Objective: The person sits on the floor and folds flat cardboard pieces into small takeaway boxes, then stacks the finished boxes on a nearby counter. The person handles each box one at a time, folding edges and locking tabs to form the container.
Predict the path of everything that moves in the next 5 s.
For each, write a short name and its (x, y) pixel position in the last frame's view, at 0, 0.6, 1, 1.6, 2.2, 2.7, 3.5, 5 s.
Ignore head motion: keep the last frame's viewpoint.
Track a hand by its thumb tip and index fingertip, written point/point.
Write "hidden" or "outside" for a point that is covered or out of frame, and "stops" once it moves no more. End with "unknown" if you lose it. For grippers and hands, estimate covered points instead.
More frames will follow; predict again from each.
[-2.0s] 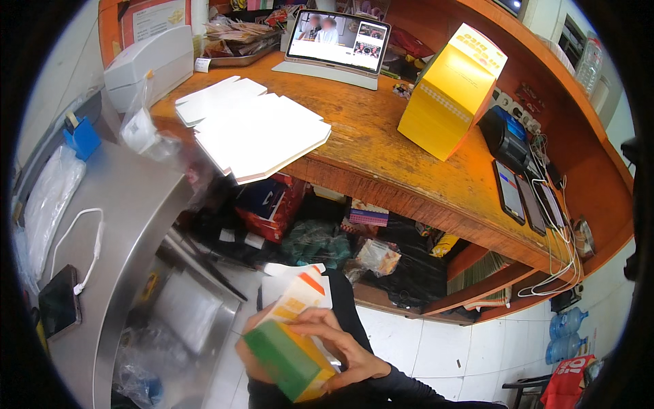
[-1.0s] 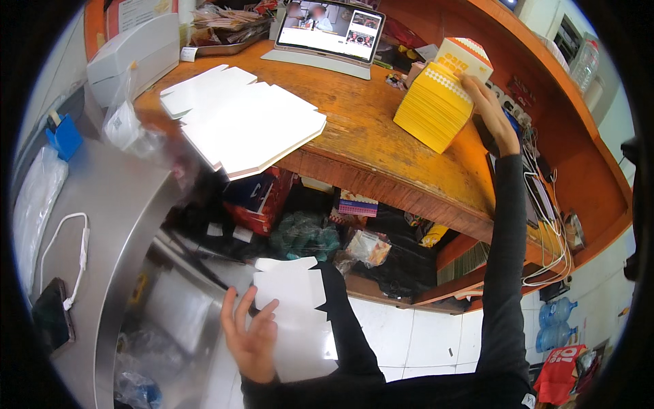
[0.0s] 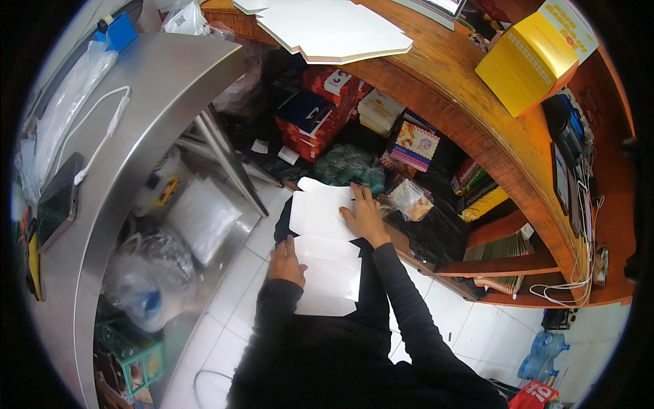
white cardboard box blank with colourful printed side: (327, 248) (326, 247) (353, 243) (361, 249) (358, 249) (358, 252) (336, 259) (337, 262)
left hand: (301, 268)/(288, 236) (303, 246)/(283, 222) (322, 244)/(330, 227) (337, 262)/(334, 258) (332, 261)/(328, 256) (338, 260)/(334, 255) (299, 234)/(294, 233) (325, 267)/(316, 252)
right hand: (346, 210)/(356, 183) (367, 198)/(369, 196) (385, 230)/(392, 222) (351, 250)/(359, 236) (335, 260)/(342, 241) (338, 261)/(349, 238) (371, 250)/(403, 223) (364, 299)/(365, 282)

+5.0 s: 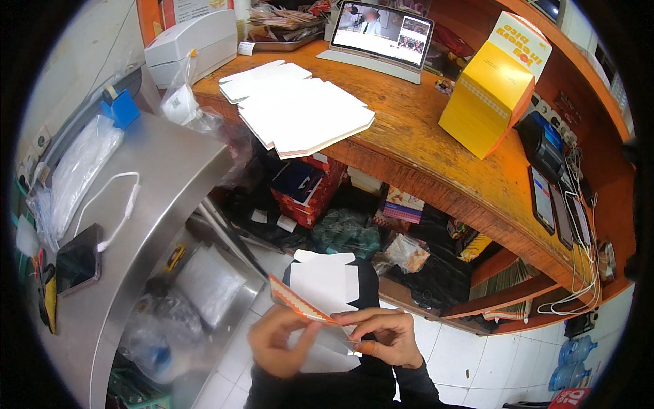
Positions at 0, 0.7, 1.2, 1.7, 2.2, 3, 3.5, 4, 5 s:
white cardboard box blank with colourful printed side: (319, 321) (306, 312) (317, 310) (338, 295) (350, 274) (359, 272) (392, 311) (387, 329) (283, 300)
left hand: (316, 326)/(307, 314) (315, 327)/(309, 319) (318, 325)/(304, 308) (313, 321)/(308, 309) (320, 322)/(312, 310) (334, 324)/(348, 306) (333, 319)/(329, 311) (338, 328)/(332, 316) (318, 320)/(297, 289)
right hand: (352, 350)/(349, 336) (331, 334)/(330, 327) (335, 321)/(351, 318) (356, 323)/(365, 281) (362, 302)/(400, 261) (349, 323)/(366, 288) (341, 319)/(344, 305) (334, 338)/(339, 309) (352, 317)/(337, 303)

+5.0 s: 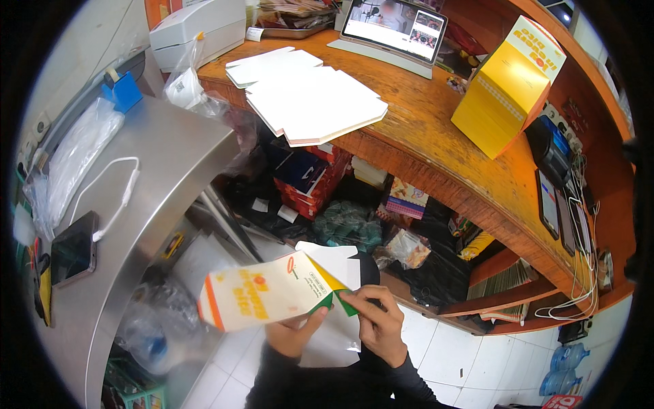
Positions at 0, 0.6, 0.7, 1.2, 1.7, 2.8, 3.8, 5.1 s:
white cardboard box blank with colourful printed side: (286, 290) (285, 304) (285, 300) (268, 309) (310, 292) (340, 310) (354, 320) (295, 331)
left hand: (321, 312)/(300, 280) (329, 316)/(308, 287) (324, 312)/(306, 286) (309, 306)/(295, 285) (295, 290)/(317, 278) (339, 320)/(346, 306) (339, 318)/(342, 310) (282, 324)/(272, 309)
right hand: (356, 310)/(343, 296) (340, 321)/(344, 317) (337, 324)/(340, 319) (321, 333)/(310, 296) (364, 292)/(370, 273) (362, 303)/(366, 283) (345, 309)/(378, 275) (315, 298)/(296, 293)

